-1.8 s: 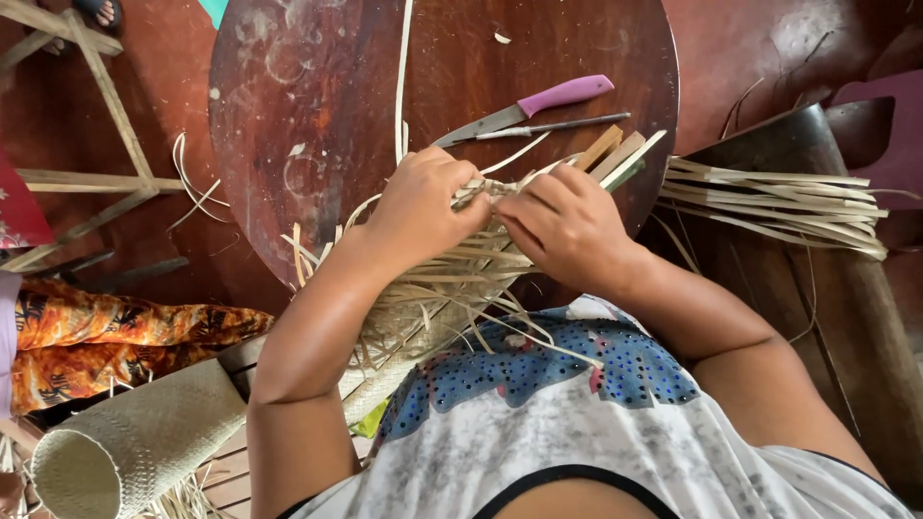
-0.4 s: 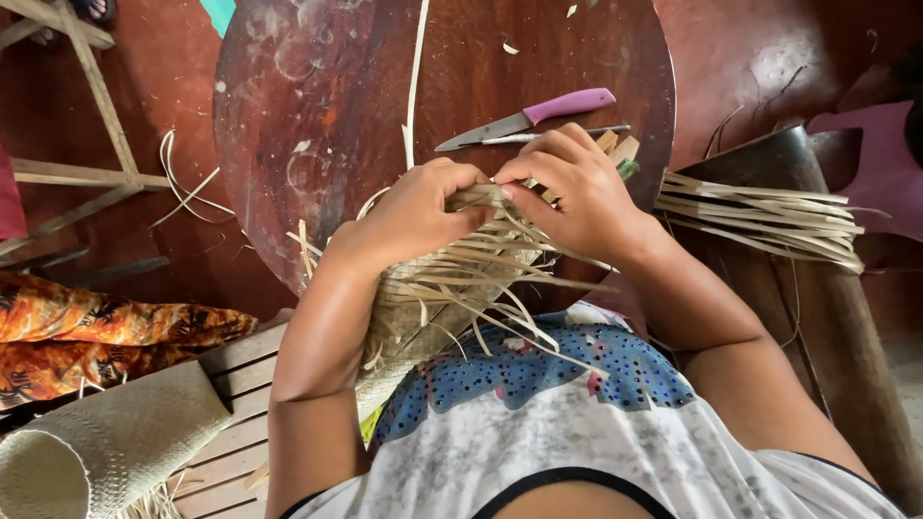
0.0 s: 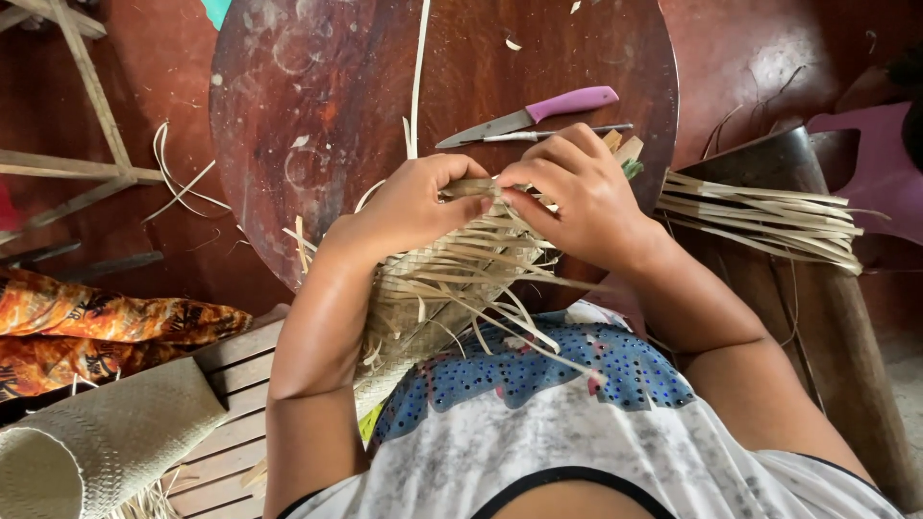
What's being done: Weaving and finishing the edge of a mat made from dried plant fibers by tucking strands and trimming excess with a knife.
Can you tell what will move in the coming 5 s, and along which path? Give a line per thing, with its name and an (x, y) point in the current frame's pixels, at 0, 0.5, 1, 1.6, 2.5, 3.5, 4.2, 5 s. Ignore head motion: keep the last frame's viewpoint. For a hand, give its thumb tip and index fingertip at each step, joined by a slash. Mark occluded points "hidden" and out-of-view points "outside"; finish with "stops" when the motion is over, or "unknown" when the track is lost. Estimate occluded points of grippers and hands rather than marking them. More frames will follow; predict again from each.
thin white-handled weaving tool: (551, 134) (551, 134) (551, 134) (551, 134) (527, 148) (558, 192) (555, 200) (577, 205)
left hand: (489, 205)/(496, 189) (494, 213)/(501, 199) (497, 214)/(501, 200) (494, 211)/(503, 194) (492, 205)/(494, 204) (493, 191)/(501, 198) (491, 185)/(497, 194) (490, 207)/(495, 199)
right hand: (502, 189)/(500, 181) (513, 192)/(508, 187) (513, 193)/(510, 191) (510, 195)/(507, 187) (544, 144)/(546, 138) (594, 191)/(573, 184) (587, 207)/(569, 197) (583, 220)/(584, 200)

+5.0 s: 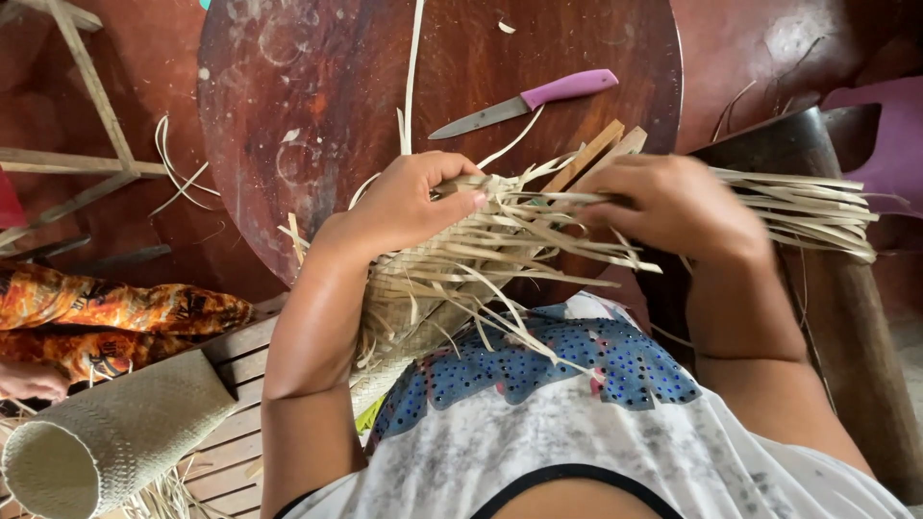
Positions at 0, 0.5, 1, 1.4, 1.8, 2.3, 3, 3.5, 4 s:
thin white-handled weaving tool: (574, 198) (513, 217) (525, 216) (535, 166) (542, 151) (570, 103) (572, 75) (643, 38) (534, 142)
left hand: (479, 205)/(486, 195) (482, 208)/(490, 196) (481, 215)/(489, 202) (479, 217)/(485, 201) (491, 213)/(478, 215) (490, 214)/(479, 216) (488, 185)/(500, 181) (489, 180)/(492, 195) (488, 180)/(487, 174)
right hand: (579, 215)/(580, 193) (506, 186)/(496, 190) (508, 192)/(492, 189) (497, 165)/(483, 163) (506, 146)/(510, 150) (519, 112)/(516, 111) (517, 71)/(503, 103) (568, 60)/(562, 25) (502, 174)/(497, 165)

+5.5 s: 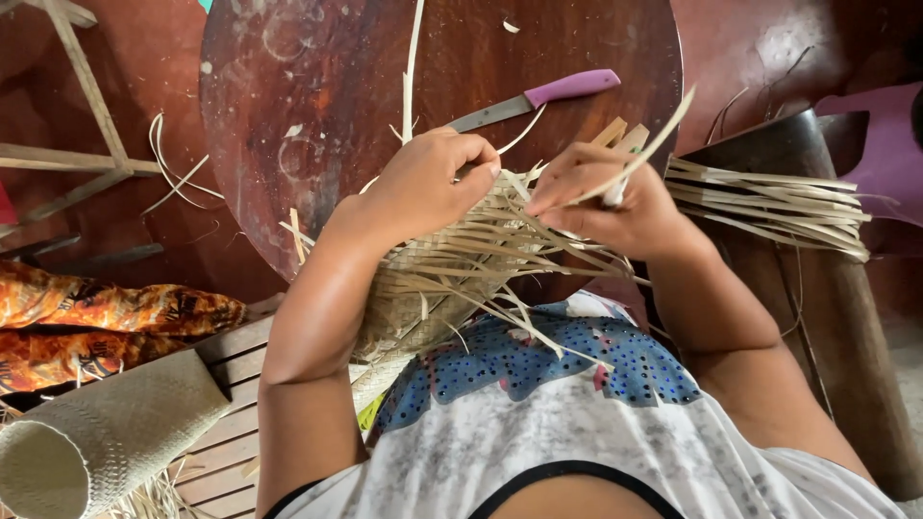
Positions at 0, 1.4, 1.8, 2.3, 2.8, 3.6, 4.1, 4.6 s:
thin white-handled weaving tool: (616, 189) (576, 147) (579, 168) (571, 135) (542, 130) (543, 132) (538, 131) (532, 132)
left hand: (491, 172)/(488, 182) (493, 172)/(492, 181) (497, 176)/(496, 185) (502, 178)/(504, 177) (501, 176)/(497, 188) (517, 165)/(480, 176) (484, 168)/(475, 174) (482, 138)/(487, 135)
right hand: (539, 212)/(527, 203) (511, 184)/(504, 168) (521, 194)/(517, 184) (519, 159)/(514, 143) (514, 167)/(501, 166) (504, 168)/(505, 163) (508, 168)/(506, 158) (517, 164)/(511, 166)

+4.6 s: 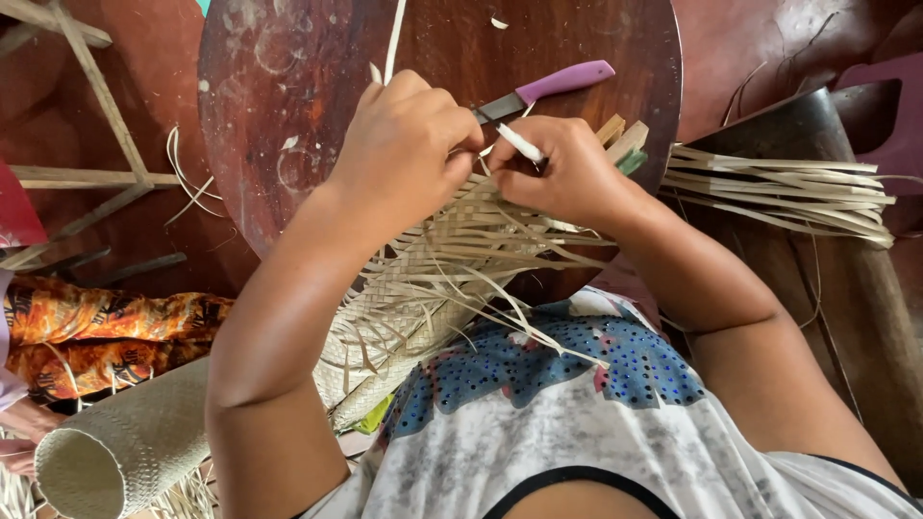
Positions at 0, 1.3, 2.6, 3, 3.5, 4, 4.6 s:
thin white-handled weaving tool: (516, 141) (512, 148) (512, 138) (502, 143) (488, 123) (540, 43) (544, 151)
left hand: (466, 149)/(471, 147) (498, 186)/(496, 165) (481, 188)/(486, 185) (479, 186)/(469, 189) (479, 193)/(475, 192) (482, 197)/(488, 198) (482, 194)/(480, 195)
right hand: (503, 174)/(496, 177) (511, 167)/(516, 167) (509, 121)/(496, 110) (487, 168)/(505, 162) (485, 163)/(470, 146) (472, 105)/(455, 109) (544, 161)/(525, 152)

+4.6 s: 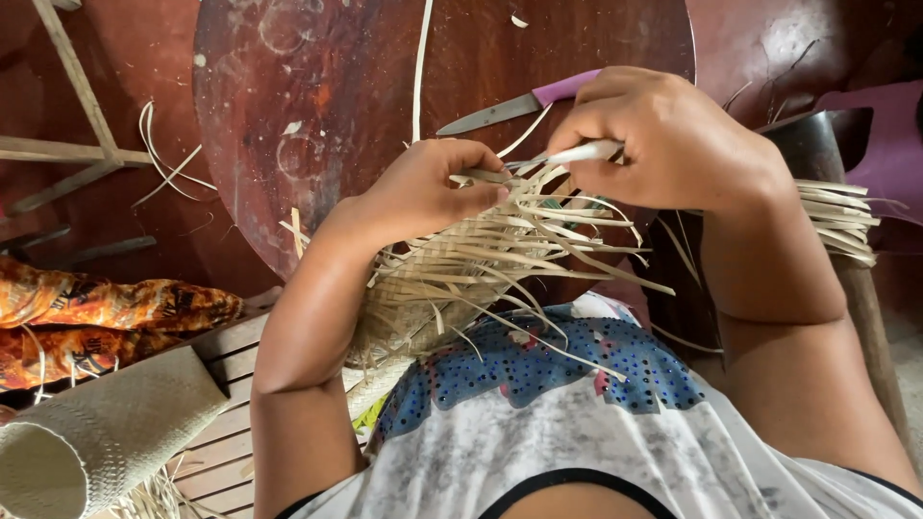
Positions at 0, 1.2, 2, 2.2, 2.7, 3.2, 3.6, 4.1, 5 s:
unfinished woven fiber mat: (433, 277) (436, 274) (435, 276) (432, 276) (436, 284) (442, 287) (442, 287) (444, 284) (432, 241)
thin white-handled weaving tool: (577, 154) (560, 150) (529, 144) (543, 261) (516, 319) (529, 403) (540, 376) (577, 159) (565, 158)
left hand: (508, 194)/(505, 195) (512, 173)/(485, 200) (513, 191)/(511, 202) (508, 180)/(512, 196) (507, 187)/(522, 188) (514, 195)/(527, 188) (523, 199)/(526, 185) (516, 198)/(517, 179) (525, 257)/(514, 258)
right hand: (575, 164)/(557, 154) (546, 154)/(549, 152) (513, 164)/(506, 135) (525, 224)/(534, 207) (502, 275)/(498, 269) (499, 396)/(498, 384) (514, 374)/(507, 361) (539, 189)/(537, 171) (526, 185)/(522, 184)

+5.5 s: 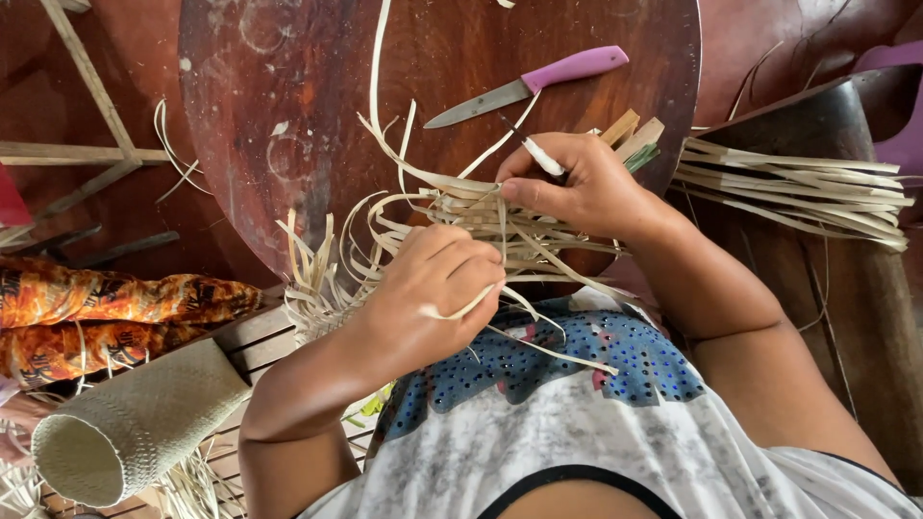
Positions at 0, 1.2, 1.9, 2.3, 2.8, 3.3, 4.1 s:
unfinished woven fiber mat: (397, 252) (417, 339) (429, 347) (427, 336) (431, 329) (442, 297) (427, 323)
thin white-handled weaving tool: (539, 154) (565, 171) (580, 178) (583, 182) (582, 178) (565, 179) (623, 178)
left hand: (503, 279)/(503, 281) (511, 236)/(508, 225) (515, 243)/(503, 265) (530, 244)/(503, 272) (533, 247)/(514, 271) (570, 399)/(527, 410) (521, 207)/(494, 238)
right hand: (497, 192)/(499, 187) (522, 209)/(517, 199) (535, 216)/(537, 223) (551, 227)/(543, 218) (549, 225)/(545, 220) (537, 222)/(536, 221) (577, 198)/(571, 184)

